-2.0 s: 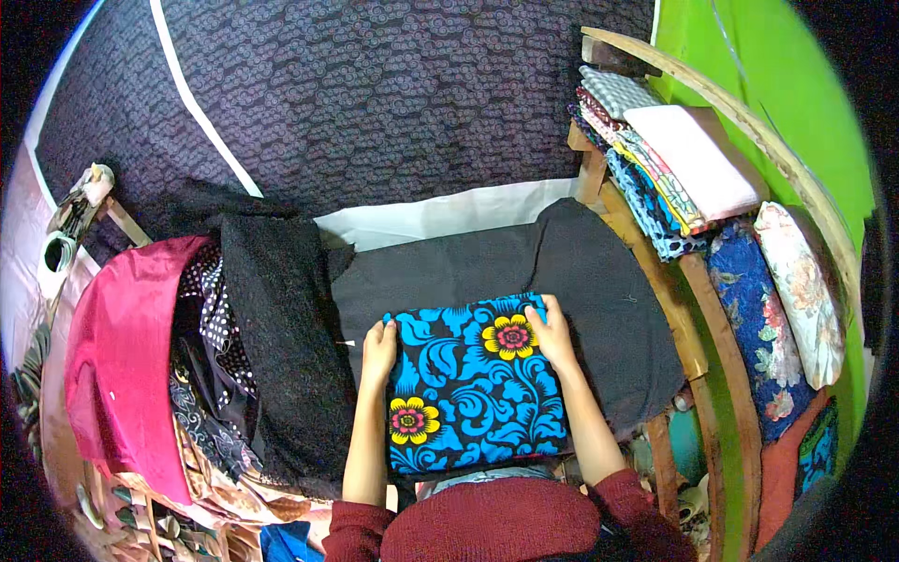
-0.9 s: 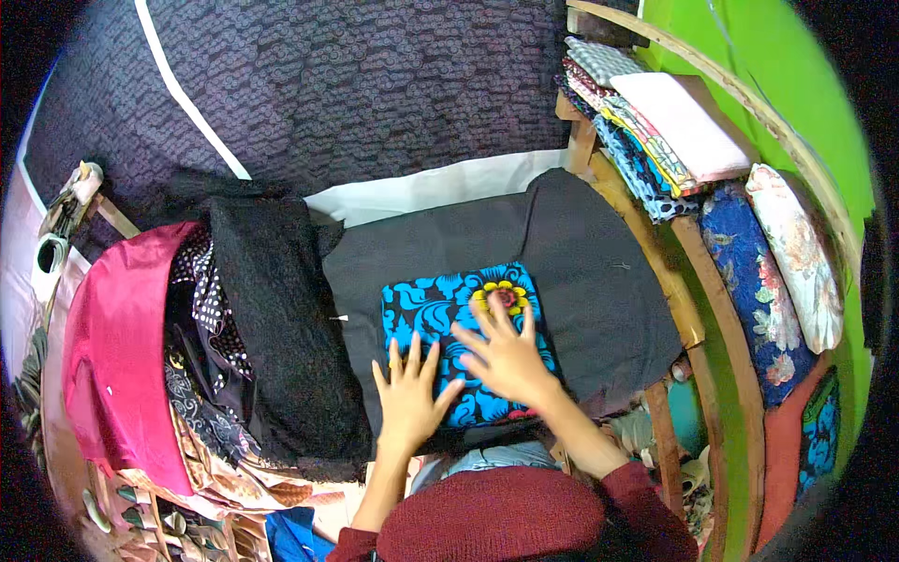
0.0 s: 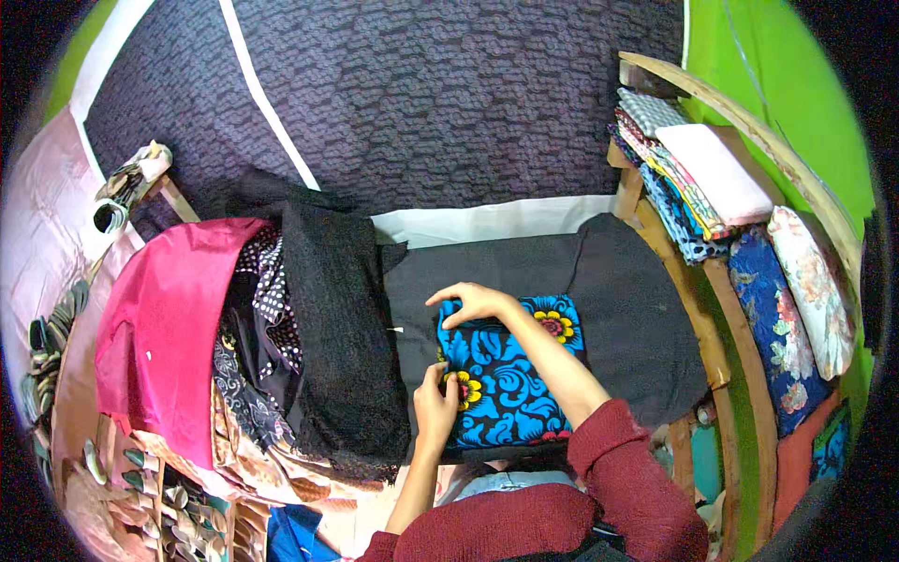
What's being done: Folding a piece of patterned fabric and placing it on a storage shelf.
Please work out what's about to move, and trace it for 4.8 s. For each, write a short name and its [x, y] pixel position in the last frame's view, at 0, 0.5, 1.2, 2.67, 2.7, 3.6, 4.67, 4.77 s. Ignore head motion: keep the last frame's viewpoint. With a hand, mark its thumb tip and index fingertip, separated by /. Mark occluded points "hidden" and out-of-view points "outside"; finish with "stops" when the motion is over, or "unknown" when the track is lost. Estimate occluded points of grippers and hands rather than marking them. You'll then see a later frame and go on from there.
blue floral patterned fabric: [511, 372] [513, 374] [513, 377] [513, 375] [516, 375] [512, 377] [519, 337] [522, 367]
left hand: [456, 376]/[449, 366] [452, 374]/[447, 372] [447, 401]/[433, 392] [521, 401]/[486, 355] [518, 398]/[484, 354] [454, 362]/[435, 374] [430, 334]/[434, 318] [457, 386]/[465, 357]
right hand: [447, 329]/[435, 308] [441, 327]/[443, 321] [435, 326]/[451, 315] [546, 317]/[544, 297] [546, 316]/[547, 296] [569, 358]/[582, 357] [587, 323]/[581, 302] [586, 364]/[566, 344]

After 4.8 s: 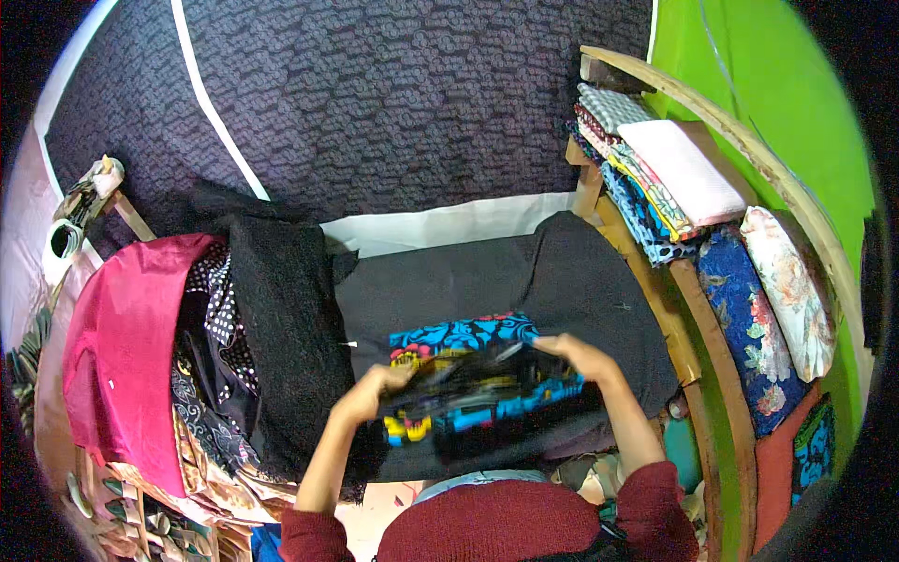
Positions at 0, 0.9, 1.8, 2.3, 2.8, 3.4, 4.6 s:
blue floral patterned fabric: [480, 379] [465, 381] [465, 380] [456, 378] [469, 372] [472, 373] [472, 351]
left hand: [413, 403]/[419, 372] [402, 387]/[383, 373] [404, 368]/[407, 350] [459, 385]/[442, 351] [459, 386]/[443, 350] [465, 391]/[442, 348] [420, 346]/[413, 321]
right hand: [549, 372]/[526, 352] [534, 363]/[544, 352] [516, 342]/[527, 339] [486, 352]/[496, 328] [461, 386]/[468, 346] [472, 400]/[470, 362] [520, 354]/[515, 348]

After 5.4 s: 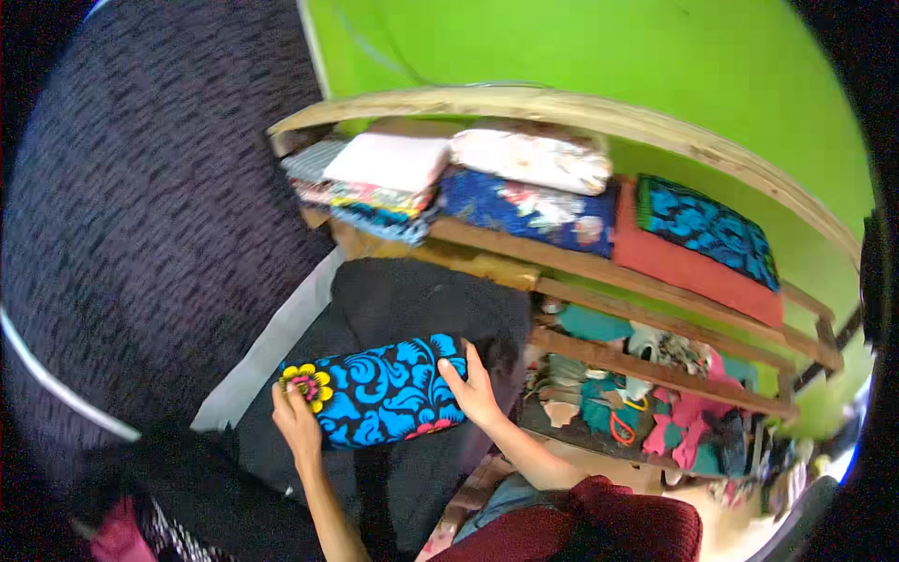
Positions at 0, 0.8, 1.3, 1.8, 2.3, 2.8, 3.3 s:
blue floral patterned fabric: [379, 392] [716, 231] [704, 243] [712, 232] stops
left hand: [292, 383]/[297, 384] [676, 178]/[656, 176] [665, 199]/[653, 186] [689, 181]/[681, 172] [696, 217]/[682, 180] [693, 226]/[684, 192] [661, 233]/[655, 205]
right hand: [444, 362]/[459, 337] [777, 219]/[777, 214] [752, 240]/[752, 226] [754, 212]/[754, 198] [745, 237]/[749, 212] [728, 240]/[735, 210] [762, 263]/[774, 244]

